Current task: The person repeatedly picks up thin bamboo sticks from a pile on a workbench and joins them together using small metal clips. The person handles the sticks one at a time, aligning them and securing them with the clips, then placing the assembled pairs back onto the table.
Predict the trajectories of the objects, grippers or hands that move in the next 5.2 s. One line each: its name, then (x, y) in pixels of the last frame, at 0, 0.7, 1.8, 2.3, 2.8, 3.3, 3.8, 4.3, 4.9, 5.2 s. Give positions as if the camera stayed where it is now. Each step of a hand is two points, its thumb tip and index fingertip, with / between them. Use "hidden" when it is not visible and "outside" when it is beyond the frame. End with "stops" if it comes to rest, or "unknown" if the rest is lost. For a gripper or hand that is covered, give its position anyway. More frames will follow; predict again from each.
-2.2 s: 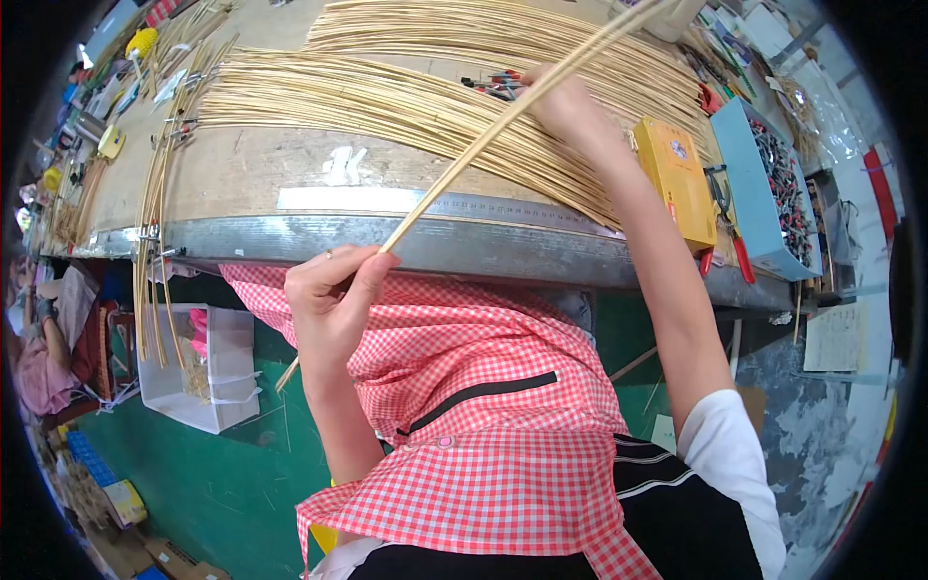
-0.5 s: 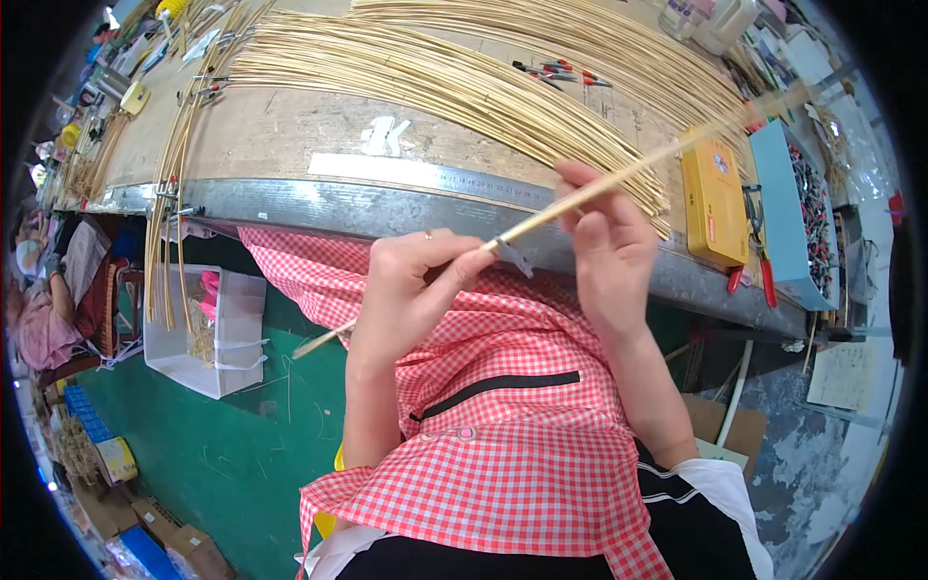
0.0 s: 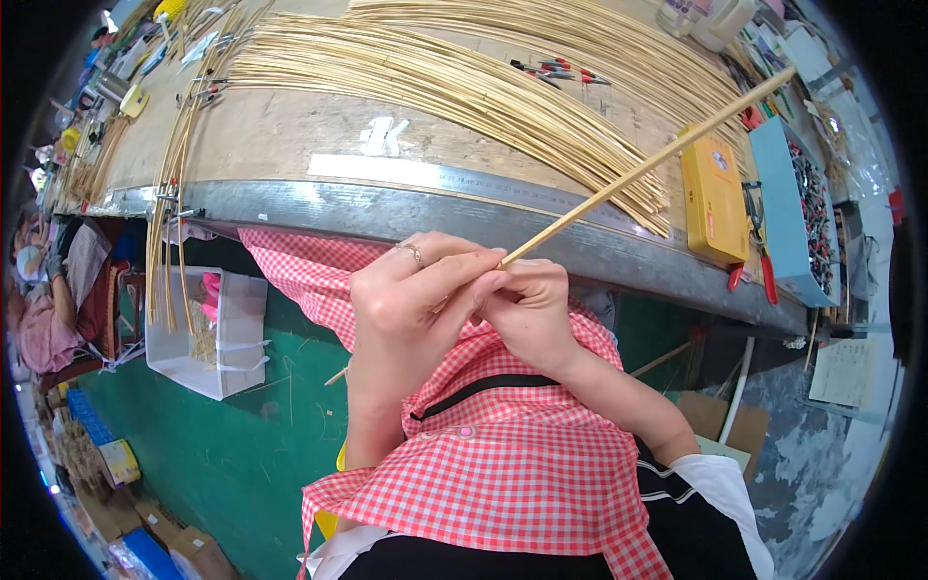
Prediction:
bunch of thin bamboo sticks: (505, 262) (512, 267) (448, 227) (460, 227) (129, 282) (102, 490) (114, 533) (183, 265) (448, 243) (473, 250)
metal clip with red tips: hidden hidden (315, 375) (318, 374) (279, 399) (209, 453) (206, 448) (201, 417) (295, 369) (311, 363)
metal clip with red tips: hidden hidden hidden hidden (254, 379) (190, 465) (187, 485) hidden hidden hidden
metal clip with red tips: (593, 77) (593, 77) (599, 83) (624, 123) (458, 234) (229, 422) (245, 362) (283, 262) (485, 246) (505, 257)
thin bamboo splinter: hidden hidden hidden hidden hidden (179, 340) (166, 411) hidden hidden hidden
left hand: (495, 276)/(494, 250) (493, 277)/(492, 267) (443, 234)/(451, 235) (449, 235)/(455, 237) (177, 315)/(206, 303) (118, 494)/(117, 458) (138, 552)/(122, 520) (207, 270)/(212, 261) (461, 244)/(461, 237) (484, 255)/(487, 249)
right hand: (461, 288)/(454, 284) (581, 221)/(570, 209) (595, 87)/(598, 81) (631, 120)/(629, 106) (426, 132)/(395, 90) (291, 412)/(266, 401) (162, 399)/(154, 394) (358, 266)/(335, 235) (512, 264)/(499, 232) (537, 272)/(528, 229)

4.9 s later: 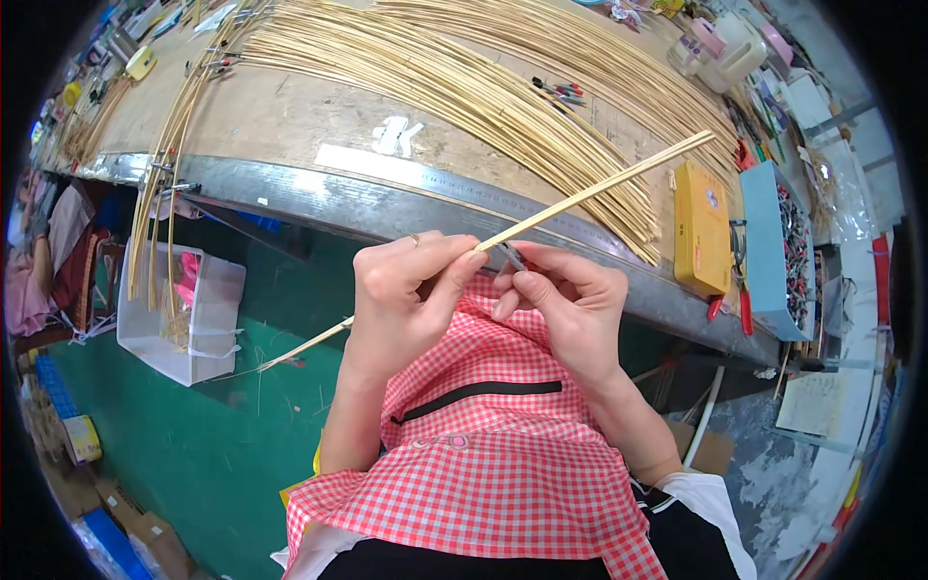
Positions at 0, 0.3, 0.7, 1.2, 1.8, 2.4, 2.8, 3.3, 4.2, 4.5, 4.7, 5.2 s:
bunch of thin bamboo sticks: (476, 251) (491, 259) (571, 249) (519, 222) (181, 99) (180, 101) (190, 91) (175, 121) stops
metal clip with red tips: (293, 362) (307, 357) (442, 291) (339, 256) (157, 177) hidden hidden hidden hidden hidden hidden hidden
metal clip with red tips: (513, 258) (526, 270) (641, 271) (769, 276) hidden hidden hidden hidden hidden hidden hidden hidden
left hand: (475, 253)/(475, 246) (493, 266)/(495, 260) (386, 231)/(402, 205) (271, 236)/(273, 222) (123, 220)/(123, 214) (118, 222)/(115, 210) (166, 249)/(166, 225) (229, 227)/(235, 206) (426, 270)/(442, 246) (658, 481)/(708, 449) (652, 498)/(712, 449) (463, 319)/(481, 296)
right hand: (521, 277)/(511, 245) (542, 287)/(538, 246) (713, 223)/(699, 213) (793, 264)/(787, 251) (747, 227)/(737, 209) (653, 130)/(649, 125) (654, 117)/(650, 112) (646, 118)/(652, 118) (645, 126)/(649, 121) (645, 127)/(650, 122) (644, 123)/(647, 118) (772, 115)/(769, 103)

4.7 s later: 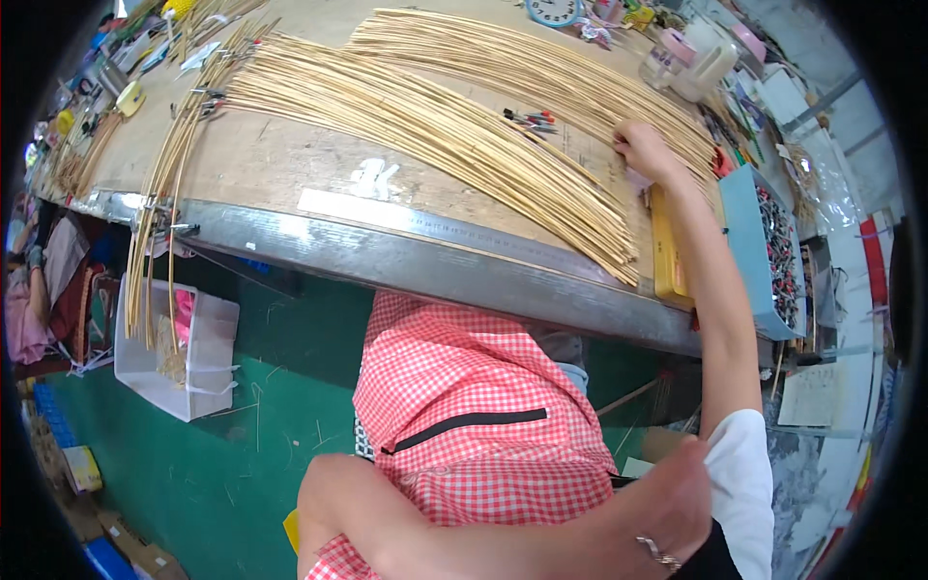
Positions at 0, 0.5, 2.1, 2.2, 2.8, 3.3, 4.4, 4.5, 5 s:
bunch of thin bamboo sticks: hidden (727, 114) (373, 279) (363, 275) (356, 269) (336, 253) (525, 200) (546, 184) (490, 193)
left hand: (634, 515)/(687, 466) (436, 359)/(450, 338) (331, 253)/(346, 240) (329, 253)/(344, 242) (330, 250)/(346, 240) (336, 251)/(356, 229) (531, 254)/(541, 211) (547, 227)/(551, 191) (474, 260)/(476, 251)
right hand: (619, 144)/(621, 139) (742, 123)/(738, 112) (505, 323)/(486, 300) (507, 316)/(490, 295) (566, 207)/(563, 198) (529, 329)/(520, 310) (542, 140)/(533, 122) (594, 131)/(588, 107) (501, 230)/(502, 212)

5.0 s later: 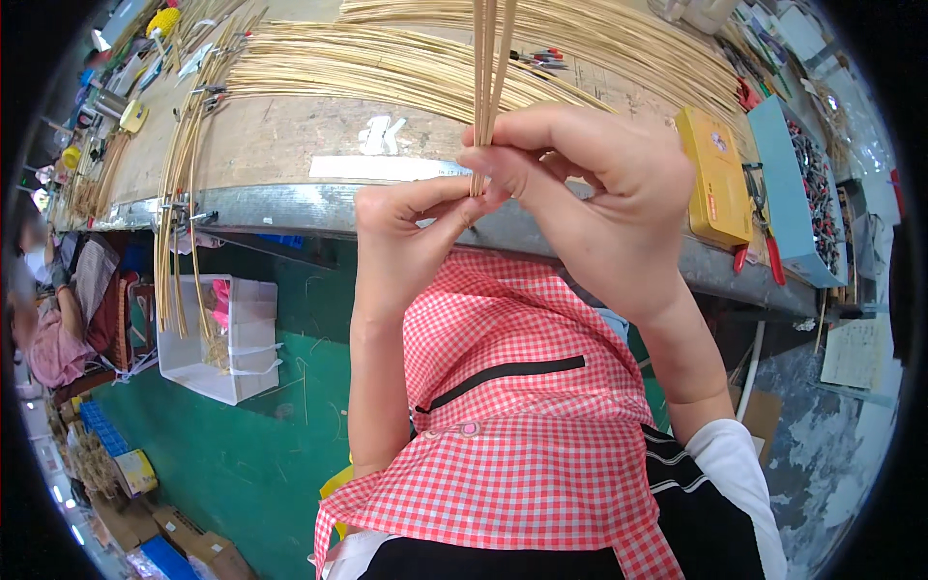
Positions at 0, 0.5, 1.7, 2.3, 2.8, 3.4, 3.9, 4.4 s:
bunch of thin bamboo sticks: (483, 123) (453, 96) (548, 108) (537, 113) (543, 118) (545, 119) (550, 121) (562, 128)
metal clip with red tips: hidden (554, 52) (610, 92) (573, 129) (558, 155) (559, 166) (575, 181) (503, 232)
metal clip with red tips: hidden hidden (614, 97) (580, 135) (561, 153) (538, 173) stops
left hand: (482, 199)/(483, 189) (394, 198)/(402, 191) (473, 215)/(482, 217) (470, 214)/(481, 218) (472, 214)/(480, 217) (473, 215)/(481, 218) (477, 217)/(485, 219) (485, 222)/(489, 218)
right hand: (492, 155)/(490, 136) (475, 95)/(462, 105) (631, 101)/(618, 78) (572, 146)/(566, 119) (570, 159)/(562, 145) (564, 179)/(559, 160) (573, 194)/(558, 174) (522, 237)/(508, 209)

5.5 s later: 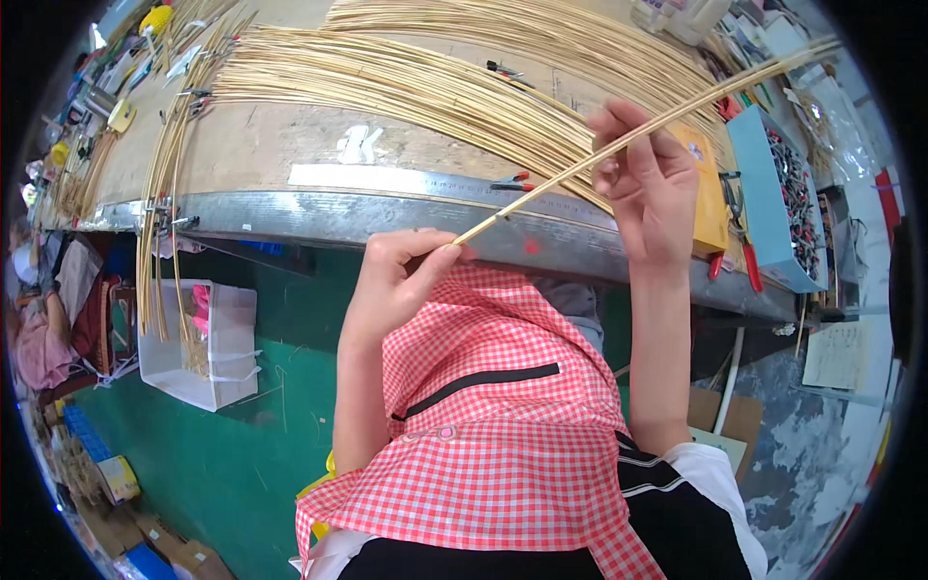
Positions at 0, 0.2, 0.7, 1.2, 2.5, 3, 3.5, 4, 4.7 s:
bunch of thin bamboo sticks: (609, 151) (593, 159) (562, 170) (547, 218) (491, 215) (490, 219) (501, 247) (486, 260) (474, 252)
metal clip with red tips: (519, 232) (437, 260) hidden hidden hidden hidden hidden hidden hidden
metal clip with red tips: (512, 183) (512, 183) (512, 183) (512, 183) (499, 234) (493, 237) (430, 320) hidden hidden
left hand: (454, 250)/(462, 248) (410, 240)/(415, 204) (444, 262)/(441, 241) (448, 258)/(453, 243) (454, 240)/(457, 233) (463, 243)/(464, 234) (459, 267)/(468, 223) (471, 268)/(469, 258) (469, 261)/(484, 261)
right hand: (619, 146)/(597, 117) (550, 174)/(530, 167) (408, 294)/(400, 282) (534, 222)/(530, 208) (501, 246)/(495, 226) (497, 250)/(494, 230) (472, 269)/(464, 260) (536, 239)/(527, 220) (507, 236)/(494, 238)

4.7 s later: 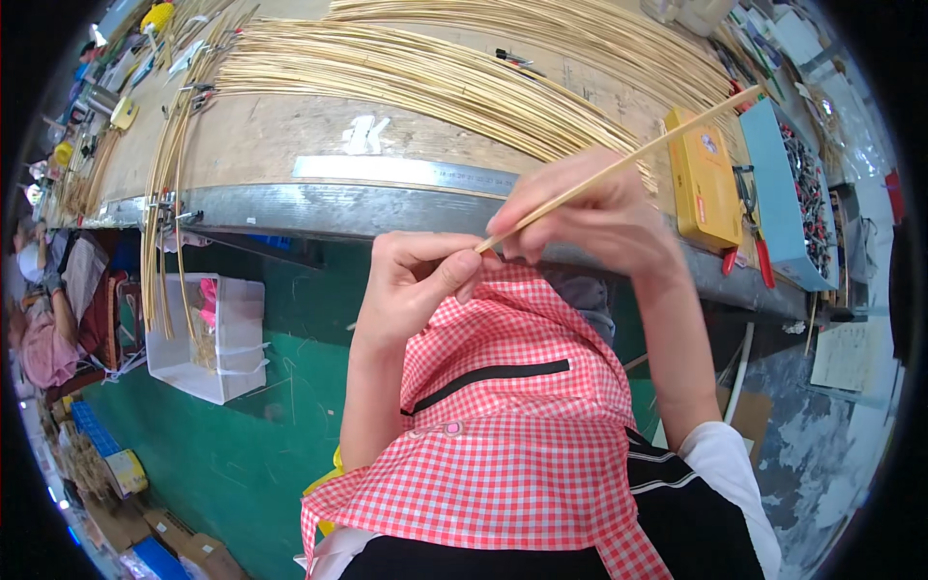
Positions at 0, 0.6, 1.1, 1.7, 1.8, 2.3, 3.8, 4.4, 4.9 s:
bunch of thin bamboo sticks: (486, 245) (436, 208) (462, 216) (480, 226) (479, 231) (494, 249) (489, 191) (543, 182) (112, 162)
metal clip with red tips: hidden (325, 336) (319, 338) (326, 335) (324, 336) (295, 332) (310, 255) (382, 241) hidden
metal clip with red tips: hidden hidden hidden hidden hidden hidden (609, 213) (699, 189) hidden
metal clip with red tips: hidden (583, 53) (544, 203) (509, 236) (509, 236) (529, 246) (774, 218) (799, 195) hidden
left hand: (480, 254)/(495, 254) (433, 220)/(444, 217) (453, 226)/(460, 227) (473, 240)/(478, 228) (477, 241)/(482, 230) (490, 259)/(495, 241) (233, 241)/(236, 218) (304, 251)/(299, 236) (115, 278)/(111, 272)
right hand: (520, 229)/(507, 231) (572, 50)/(575, 55) (565, 208)/(554, 191) (525, 249)/(509, 232) (527, 250)/(510, 229) (536, 257)/(524, 235) (795, 198)/(784, 188) (800, 188)/(788, 173) (762, 161)/(750, 146)

